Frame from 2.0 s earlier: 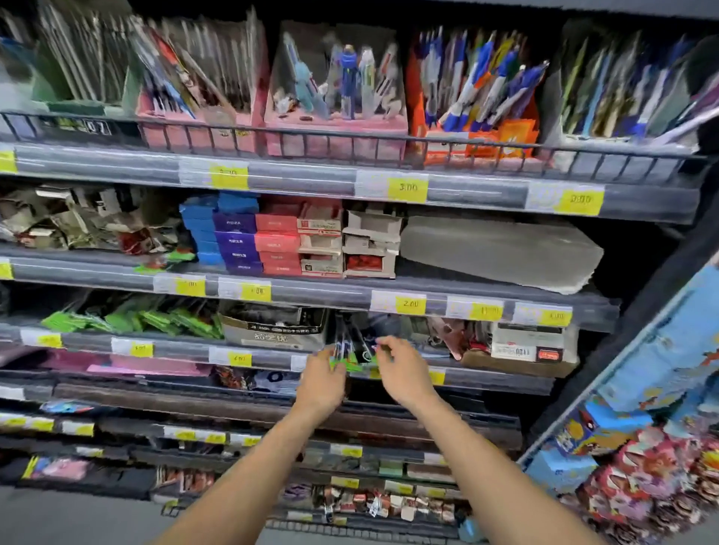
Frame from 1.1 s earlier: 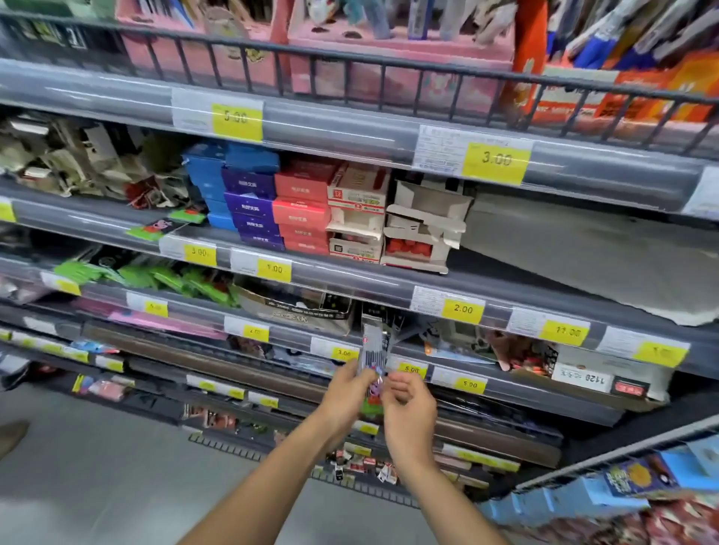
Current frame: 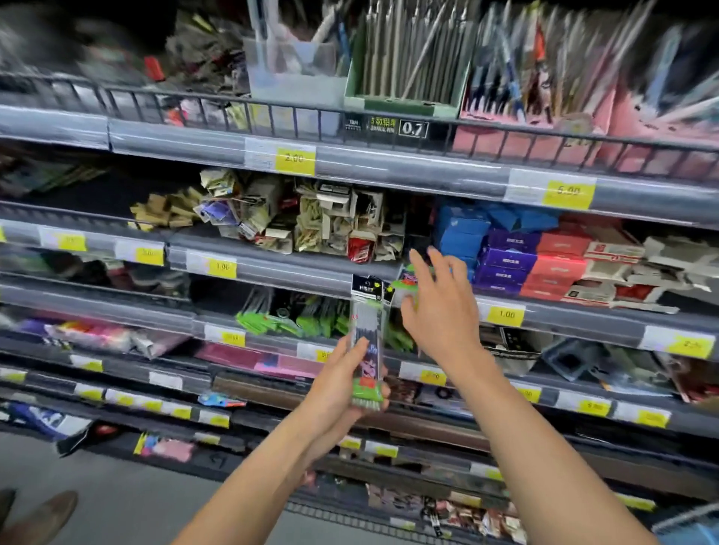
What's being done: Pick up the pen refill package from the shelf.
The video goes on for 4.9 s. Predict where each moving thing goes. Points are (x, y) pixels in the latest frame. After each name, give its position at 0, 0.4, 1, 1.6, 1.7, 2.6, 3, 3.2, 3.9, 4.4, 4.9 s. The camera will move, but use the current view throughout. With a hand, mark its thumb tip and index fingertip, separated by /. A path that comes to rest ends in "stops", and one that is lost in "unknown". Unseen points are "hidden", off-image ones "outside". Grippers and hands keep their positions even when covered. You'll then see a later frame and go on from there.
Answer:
bunch of green-edged pen refill packs: (367, 343) (356, 333) (302, 374) (316, 325) (311, 317) hidden hidden hidden hidden hidden hidden
green-edged pen refill pack: (409, 274) (399, 281) (304, 376) (318, 325) (313, 317) hidden hidden hidden hidden hidden hidden
bunch of green-edged pen refill packs: hidden hidden hidden hidden hidden hidden hidden hidden hidden (284, 307) (239, 339)
left hand: (370, 341)/(376, 342) (358, 332)/(367, 336) (322, 369)/(323, 359) (323, 320)/(316, 324) (319, 306)/(305, 313) (280, 293)/(270, 286) (296, 294)/(291, 283) (299, 297)/(300, 285) (272, 327)/(281, 341) (279, 302)/(304, 330) (248, 317)/(256, 327)
right hand: (409, 294)/(419, 253) (420, 307)/(409, 289) (286, 439)/(302, 393) (351, 347)/(360, 330) (365, 341)/(380, 319) (377, 313)/(392, 310) (360, 311)/(380, 301) (365, 318)/(386, 306) (288, 329)/(310, 294) (298, 324)/(298, 319) (293, 325)/(306, 303)

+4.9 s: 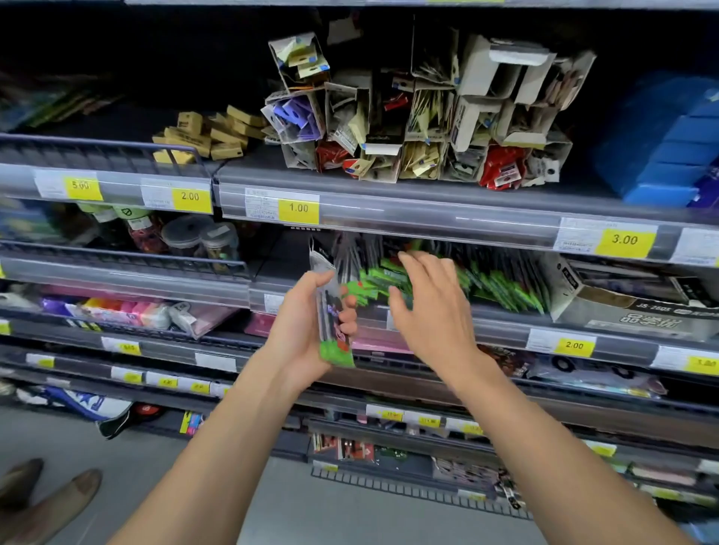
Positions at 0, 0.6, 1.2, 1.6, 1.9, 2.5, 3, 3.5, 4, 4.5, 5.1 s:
bunch of green-edged pen refill packs: (329, 309) (345, 309) (316, 325) (348, 311) (354, 305) (352, 321) (324, 325) (332, 315) (317, 321) (325, 317) (386, 311)
left hand: (337, 278)/(350, 291) (344, 280)/(380, 293) (312, 282)/(341, 302) (347, 267)/(377, 291) (343, 258)/(403, 293) (351, 271)/(375, 289) (343, 310)/(351, 305) (332, 276)/(366, 299) (328, 292)/(333, 303) (313, 271)/(346, 296) (422, 307)/(426, 318)
right hand: (395, 286)/(407, 256) (397, 297)/(391, 280) (381, 289)/(387, 260) (404, 303)/(399, 282) (384, 351)/(377, 327) (352, 406)/(362, 340) (387, 291)/(392, 278) (385, 309)/(382, 300) (367, 299)/(375, 261) (394, 300)/(390, 285) (419, 375)/(413, 348)

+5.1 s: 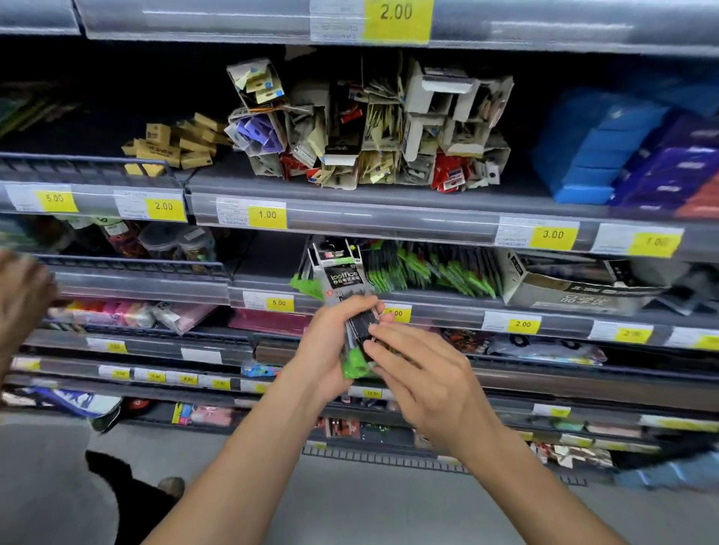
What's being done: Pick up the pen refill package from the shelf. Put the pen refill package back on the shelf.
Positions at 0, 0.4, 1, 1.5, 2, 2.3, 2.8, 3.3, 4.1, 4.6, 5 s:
bunch of green-edged pen refill packs: (349, 306) (535, 337) outside outside outside outside outside outside outside outside outside
left hand: (381, 300)/(385, 310) (580, 338)/(581, 346) outside outside outside outside outside outside outside outside outside
right hand: (379, 360)/(373, 337) (593, 389)/(598, 380) outside outside outside outside outside outside outside outside outside

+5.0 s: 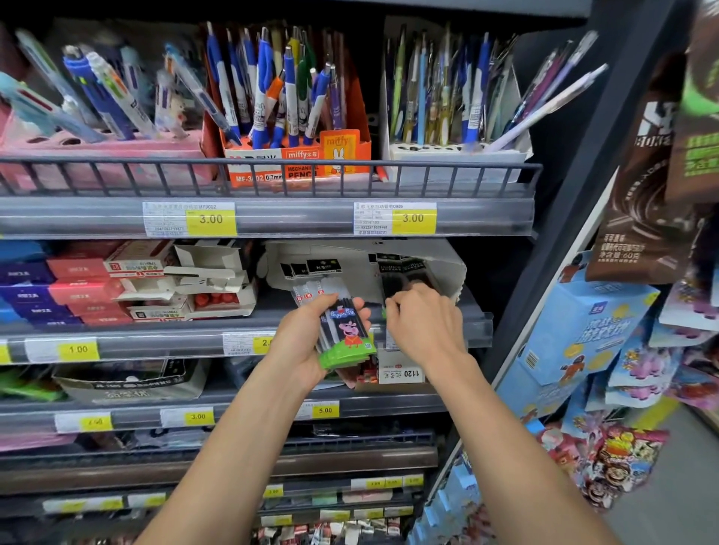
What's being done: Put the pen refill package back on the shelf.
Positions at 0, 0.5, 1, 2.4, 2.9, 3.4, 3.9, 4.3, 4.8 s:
bunch of green-edged pen refill packs: (333, 317) (338, 311) (302, 309) (324, 301) (311, 306) (325, 284) (333, 287) stops
cartoon pig pen refill pack: (343, 316) (357, 306) (360, 286) stops
left hand: (341, 299)/(361, 309) (339, 308)/(357, 314) (314, 295)/(319, 298) (335, 288)/(335, 293) (308, 296)/(320, 296) (314, 282)/(318, 283) (302, 302)/(314, 290) (328, 301)/(335, 289) (295, 295)/(305, 283)
right hand: (393, 294)/(395, 305) (369, 328)/(368, 313) (380, 294)/(382, 283) (373, 309)/(359, 306) (326, 324)/(330, 296) (338, 291)/(345, 287) (366, 318)/(365, 305) (369, 318)/(358, 299) (376, 323)/(373, 300)

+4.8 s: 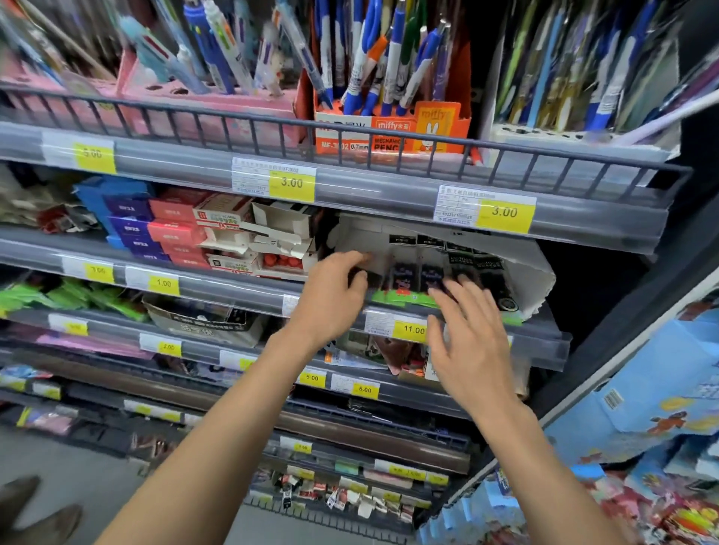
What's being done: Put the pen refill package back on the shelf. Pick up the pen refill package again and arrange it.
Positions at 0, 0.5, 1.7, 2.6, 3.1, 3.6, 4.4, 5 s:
bunch of green-edged pen refill packs: hidden hidden (94, 306) (69, 324) (51, 317) (24, 318) (38, 321) (25, 318)
left hand: (357, 272)/(369, 262) (62, 396)/(73, 378) (90, 294)/(113, 309) (66, 317)/(88, 327) (50, 288)/(86, 311) (41, 308)/(51, 319) (47, 315)/(63, 327) (34, 305)/(60, 313)
right hand: (435, 317)/(436, 293) (165, 383)/(165, 368) (89, 325)/(96, 311) (139, 316)/(150, 327) (40, 345)/(56, 340) (111, 317)/(139, 312) (114, 322)/(122, 321) (36, 341)/(50, 340)

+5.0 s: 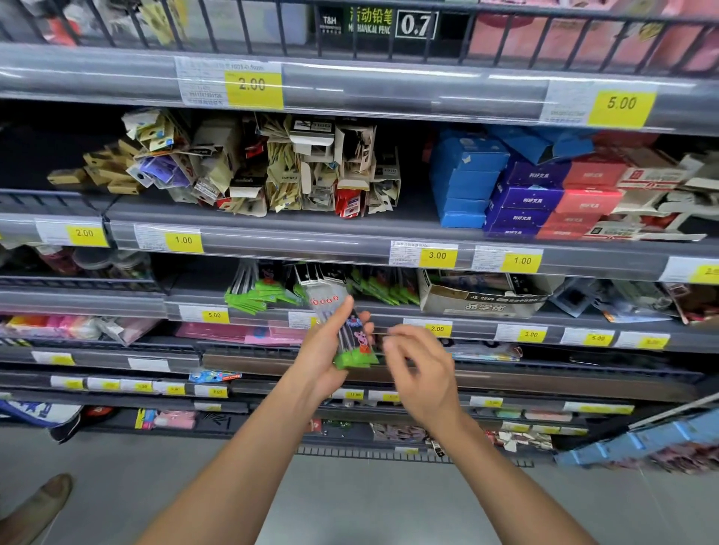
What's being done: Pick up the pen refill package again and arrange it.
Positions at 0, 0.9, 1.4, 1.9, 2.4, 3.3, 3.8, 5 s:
bunch of green-edged pen refill packs: (338, 318) (331, 317) (322, 326) (319, 323) (311, 321) (303, 324) (317, 321) (328, 324)
left hand: (357, 303)/(361, 308) (341, 299)/(352, 308) (344, 313)/(345, 316) (334, 300)/(344, 310) (342, 321)/(345, 325) (328, 327)/(332, 329) (340, 310)/(345, 319) (351, 317)/(356, 323)
right hand: (388, 342)/(385, 339) (397, 304)/(397, 294) (385, 304)/(392, 284) (376, 310)/(376, 296) (337, 359)/(333, 344) (396, 294)/(406, 290) (403, 297)/(403, 294) (397, 342)/(398, 319)

